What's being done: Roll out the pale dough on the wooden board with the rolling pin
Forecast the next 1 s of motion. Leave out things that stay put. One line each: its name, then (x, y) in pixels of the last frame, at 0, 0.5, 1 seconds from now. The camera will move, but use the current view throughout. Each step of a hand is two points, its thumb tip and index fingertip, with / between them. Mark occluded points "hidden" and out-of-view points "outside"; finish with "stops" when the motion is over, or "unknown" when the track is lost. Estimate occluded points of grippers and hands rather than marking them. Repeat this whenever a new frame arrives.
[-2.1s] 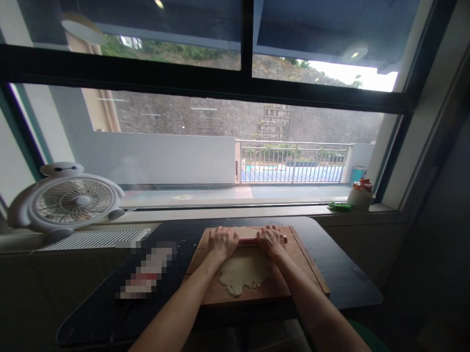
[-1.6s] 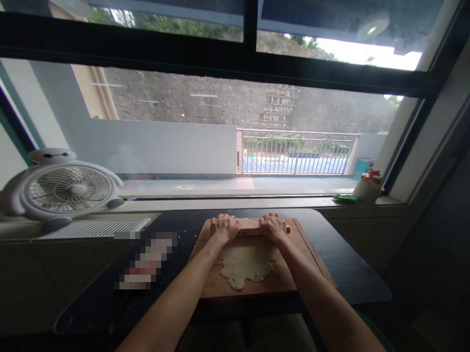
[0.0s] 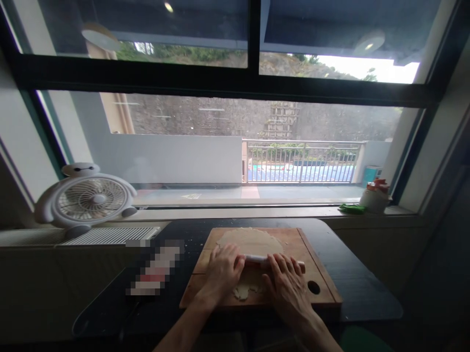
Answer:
wooden rolling pin: (257, 261) (259, 245) (259, 252)
left hand: (243, 257)/(243, 250) (250, 232)/(248, 225) (247, 242)/(244, 237)
right hand: (268, 274)/(268, 255) (265, 240)/(267, 241) (264, 259)/(264, 246)

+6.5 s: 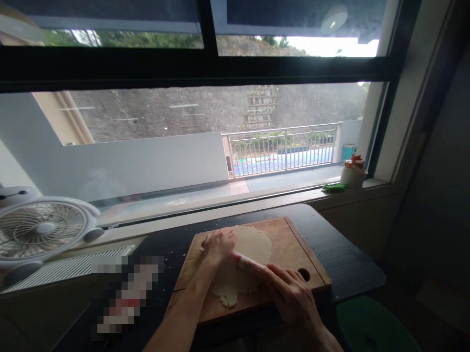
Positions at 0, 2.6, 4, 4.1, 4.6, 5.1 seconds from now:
wooden rolling pin: (247, 263) (171, 253) stops
pale dough sheet: (241, 264) (239, 261) (234, 261) (235, 260) (234, 254) (231, 203)
left hand: (233, 234)/(233, 236) (225, 249)/(223, 240) (222, 234)/(222, 228) (224, 237)/(224, 231) (216, 226)/(220, 223) (212, 200)/(212, 198)
right hand: (273, 282)/(262, 268) (252, 225)/(256, 230) (252, 234)/(251, 233) (254, 234)/(251, 233) (254, 224)/(249, 226) (252, 196)/(250, 195)

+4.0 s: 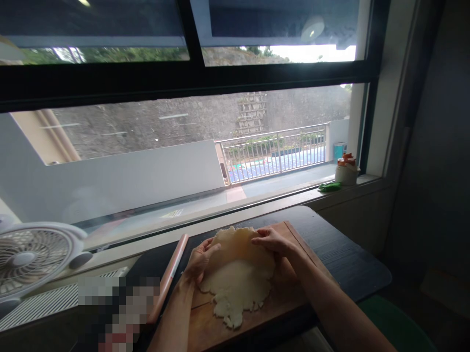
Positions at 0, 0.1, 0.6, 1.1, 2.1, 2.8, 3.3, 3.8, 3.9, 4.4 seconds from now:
pale dough sheet: (236, 274) (238, 272) (236, 266) (228, 213) (233, 244) (233, 268) (239, 277) (233, 270) (236, 274) (238, 277)
left hand: (222, 246)/(221, 238) (223, 248)/(224, 242) (215, 238)/(219, 234) (208, 211)/(208, 209) (215, 261)/(222, 253) (207, 275)/(199, 264) (215, 278)/(210, 259) (215, 250)/(208, 243) (215, 261)/(210, 247) (217, 249)/(215, 250)
right hand: (253, 242)/(251, 241) (254, 242)/(251, 242) (253, 232)/(249, 234) (250, 203)/(247, 202) (264, 228)/(260, 228) (240, 239)/(235, 233) (262, 244)/(259, 246) stops

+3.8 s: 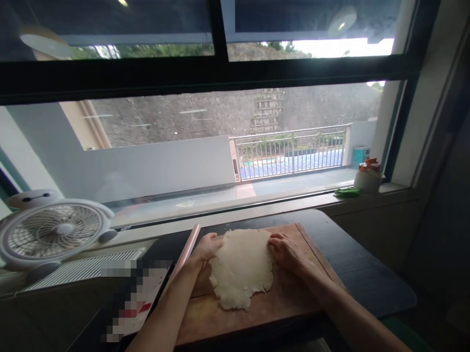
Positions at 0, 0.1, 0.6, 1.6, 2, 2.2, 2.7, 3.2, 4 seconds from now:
wooden rolling pin: (184, 257) (184, 257) (184, 257) (184, 257) (184, 257) (184, 262) (227, 251) (237, 253) (232, 257)
pale dough sheet: (242, 266) (245, 271) (246, 274) stops
left hand: (226, 245)/(219, 236) (225, 255)/(220, 240) (227, 244)/(226, 244) (224, 242)/(224, 246) (205, 238)/(205, 237) (189, 248)/(188, 249) (240, 251)/(246, 241) (228, 253)/(229, 245) (228, 250)/(227, 248)
right hand: (272, 246)/(271, 251) (273, 246)/(270, 250) (272, 246)/(269, 250) (272, 247)/(269, 250) (273, 247)/(267, 249) (273, 247)/(268, 248) (271, 231)/(263, 227) (256, 249)/(258, 241) (252, 247)/(253, 238)

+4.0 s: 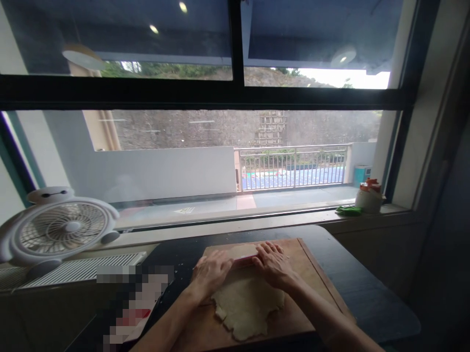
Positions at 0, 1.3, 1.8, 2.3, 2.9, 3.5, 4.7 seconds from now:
wooden rolling pin: (241, 262) (238, 247) (240, 262) (239, 246) (237, 254) (239, 280) (239, 262)
left hand: (231, 258)/(230, 257) (228, 241)/(224, 243) (228, 269)/(225, 253) (231, 243)/(230, 249) (227, 248)/(228, 249) (221, 299)/(226, 280) (233, 261)/(235, 257)
right hand: (255, 256)/(256, 249) (248, 236)/(252, 238) (256, 263)/(256, 249) (252, 240)/(254, 244) (252, 249)/(253, 247) (264, 302)/(262, 274) (254, 256)/(255, 260)

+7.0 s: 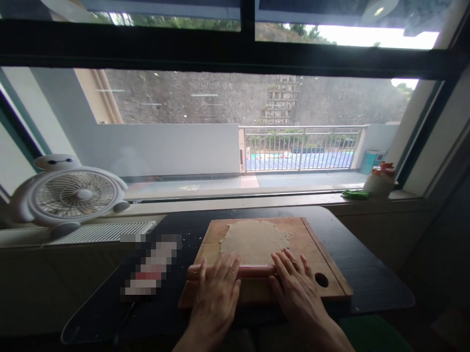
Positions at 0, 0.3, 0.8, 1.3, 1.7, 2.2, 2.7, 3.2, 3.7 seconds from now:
wooden rolling pin: (248, 271) (248, 282) (248, 276) (252, 250) (253, 246) (253, 245) (258, 234) (263, 228) (258, 227)
left hand: (236, 284)/(243, 259) (231, 310)/(240, 279) (237, 295)/(243, 268) (243, 246)/(243, 234) (245, 239)/(247, 231) (244, 241)/(244, 228) (249, 226)/(249, 217) (259, 214)/(256, 210) (252, 220)/(250, 215)
right hand: (274, 279)/(272, 257) (280, 310)/(276, 277) (276, 293)/(274, 264) (271, 239)/(271, 236) (272, 232)/(273, 234) (271, 237)/(272, 238) (266, 242)/(264, 237) (274, 227)/(274, 230) (268, 228)/(270, 225)

